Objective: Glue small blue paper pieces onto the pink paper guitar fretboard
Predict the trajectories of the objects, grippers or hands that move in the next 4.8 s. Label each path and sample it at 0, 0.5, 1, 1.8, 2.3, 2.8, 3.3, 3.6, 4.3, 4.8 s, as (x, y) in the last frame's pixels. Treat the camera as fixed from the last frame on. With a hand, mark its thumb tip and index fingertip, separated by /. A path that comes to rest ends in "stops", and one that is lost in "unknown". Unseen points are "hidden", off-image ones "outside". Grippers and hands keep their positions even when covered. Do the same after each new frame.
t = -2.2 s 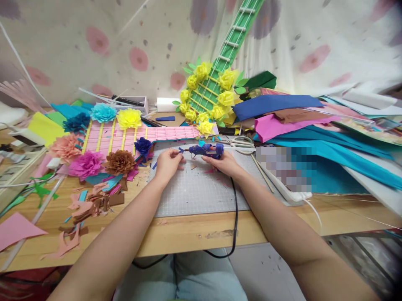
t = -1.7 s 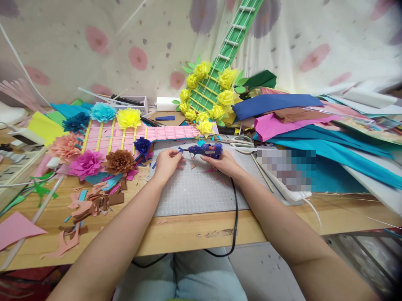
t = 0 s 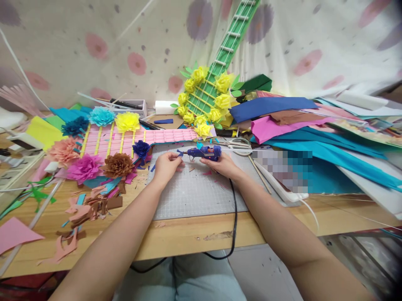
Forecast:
small blue paper piece: (180, 155) (180, 153) (179, 152) (176, 152) (175, 153) (175, 153) (173, 150) (148, 134) (124, 147) (129, 152)
left hand: (182, 157)/(180, 158) (182, 156)/(181, 156) (181, 153)/(178, 153) (178, 153)/(176, 153) (179, 153)/(176, 153) (179, 153)/(175, 152) (176, 151)/(172, 152) (149, 137)/(146, 138) (124, 148)/(111, 142) (128, 152)/(119, 145)
right hand: (200, 160)/(201, 159) (203, 154)/(206, 153) (205, 154)/(210, 155) (236, 147)/(230, 132) (223, 129)/(216, 115) (227, 121)/(225, 107) (247, 98)/(254, 103) (171, 132)/(170, 135) (133, 153)/(138, 133) (140, 150)/(143, 133)

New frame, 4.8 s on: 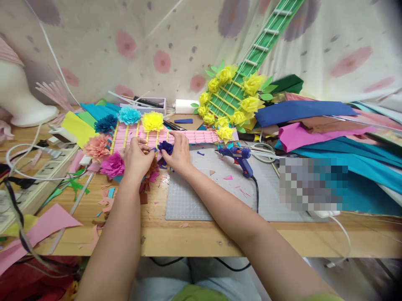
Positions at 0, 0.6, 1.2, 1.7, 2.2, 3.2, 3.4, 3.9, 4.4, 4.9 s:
left hand: (153, 151)/(146, 144) (154, 153)/(149, 146) (155, 151)/(151, 146) (156, 150)/(153, 145) (149, 148)/(150, 143) (149, 139)/(140, 130) (156, 142)/(143, 132) (159, 146)/(148, 132) (154, 147)/(147, 132) (166, 149)/(171, 151)
right hand: (165, 150)/(168, 133) (165, 149)/(168, 133) (165, 149)/(169, 134) (165, 149)/(168, 134) (165, 149)/(168, 134) (176, 140)/(178, 132) (183, 138)/(182, 133) (171, 143)/(178, 133) (175, 147)/(174, 135) (181, 138)/(179, 134)

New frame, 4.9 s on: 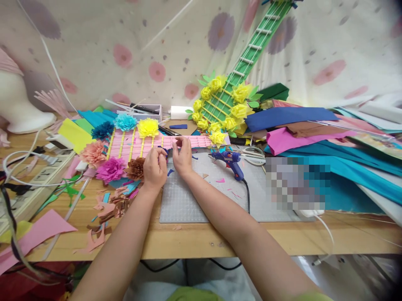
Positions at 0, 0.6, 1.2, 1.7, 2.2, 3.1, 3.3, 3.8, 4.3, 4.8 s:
blue hot glue gun: (228, 158) (228, 158) (230, 157) (237, 158) (241, 157) (242, 154) (243, 154) (244, 153) (241, 154) (216, 144)
pink paper guitar with flowers: (146, 146) (146, 146) (146, 146) (145, 146) (129, 135) (124, 137) stops
dark blue paper strip: (178, 126) (178, 126) (178, 126) (178, 126) (178, 126) (178, 126) (178, 126) (185, 132) (183, 129) (178, 157)
left hand: (160, 154)/(165, 156) (175, 162)/(176, 161) (176, 160)/(175, 169) (178, 147)/(184, 133) (167, 129)/(163, 108) (170, 122)/(169, 113) (183, 128)/(186, 120) (182, 138)/(185, 130) (183, 136)/(184, 130) (181, 153)/(179, 152)
right hand: (175, 144)/(174, 140) (208, 175)/(206, 178) (227, 169)/(228, 163) (230, 167)/(229, 166) (235, 167)/(233, 164) (235, 162)/(237, 162) (235, 162)/(237, 162) (239, 159)/(242, 162) (234, 160)/(236, 160) (210, 150)/(212, 150)

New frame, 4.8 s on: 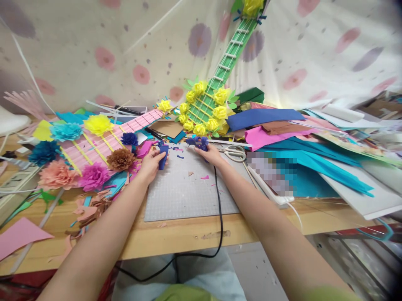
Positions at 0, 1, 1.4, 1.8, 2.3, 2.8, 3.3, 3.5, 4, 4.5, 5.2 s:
dark blue paper strip: (163, 156) (162, 160) (162, 161) (158, 165) (155, 165) (159, 164) (161, 164) (161, 165) (163, 166) (165, 165) (158, 159)
white-handled scissors: (229, 151) (225, 155) (234, 163) (216, 169) (179, 167) (181, 167) (182, 169) (182, 168) (182, 168) (184, 167) (184, 164)
left hand: (166, 153)/(164, 152) (170, 155)/(167, 152) (169, 155)/(169, 153) (168, 155)/(166, 154) (165, 159)/(162, 157) (168, 162)/(167, 160) (170, 164)/(169, 163) (169, 164)/(170, 163) (169, 165)/(171, 165) (169, 166)/(170, 166) (165, 158)/(163, 156)
right hand: (194, 149)/(197, 149) (224, 158)/(226, 155) (236, 167)/(238, 165) (210, 178)/(218, 172) (175, 178)/(182, 167) (176, 176)/(187, 171) (178, 178)/(189, 174) (177, 176)/(190, 176) (177, 176)/(190, 176) (178, 174)/(193, 174) (180, 176)/(189, 167)

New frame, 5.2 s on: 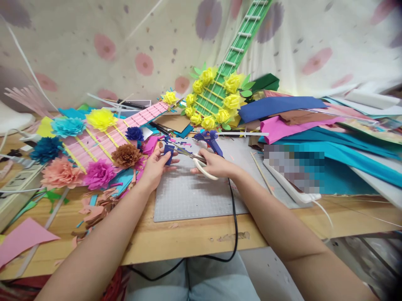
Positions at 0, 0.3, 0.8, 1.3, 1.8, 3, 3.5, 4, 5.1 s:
left hand: (173, 153)/(171, 151) (175, 155)/(173, 153) (176, 156)/(175, 155) (176, 158)/(175, 158) (175, 160)/(176, 161) (170, 154)/(169, 153) (172, 155)/(171, 154) (175, 158)/(177, 156) (170, 157)/(168, 156)

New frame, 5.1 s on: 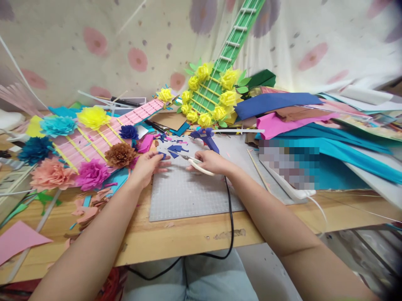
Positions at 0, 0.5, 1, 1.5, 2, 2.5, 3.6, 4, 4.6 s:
white-handled scissors: (190, 161) (192, 154) (194, 152) (196, 151) (203, 139) (278, 127) (198, 146) (199, 150) (201, 153)
small blue paper cutout: hidden hidden hidden hidden (175, 147) (175, 149) (189, 159) (192, 162) (176, 145)
left hand: (166, 156)/(163, 155) (163, 157)/(160, 151) (168, 151)/(170, 148) (174, 147)/(173, 144) (175, 146)/(178, 143) (173, 147)/(176, 146) (193, 157)/(188, 156) (197, 164)/(190, 163) (175, 145)/(175, 145)
right hand: (186, 168)/(198, 166) (187, 159)/(197, 157) (193, 158)/(200, 156) (195, 156)/(202, 154) (197, 144)/(206, 145) (297, 111)/(294, 119) (190, 161)/(198, 152) (192, 162)/(199, 154) (194, 161)/(203, 165)

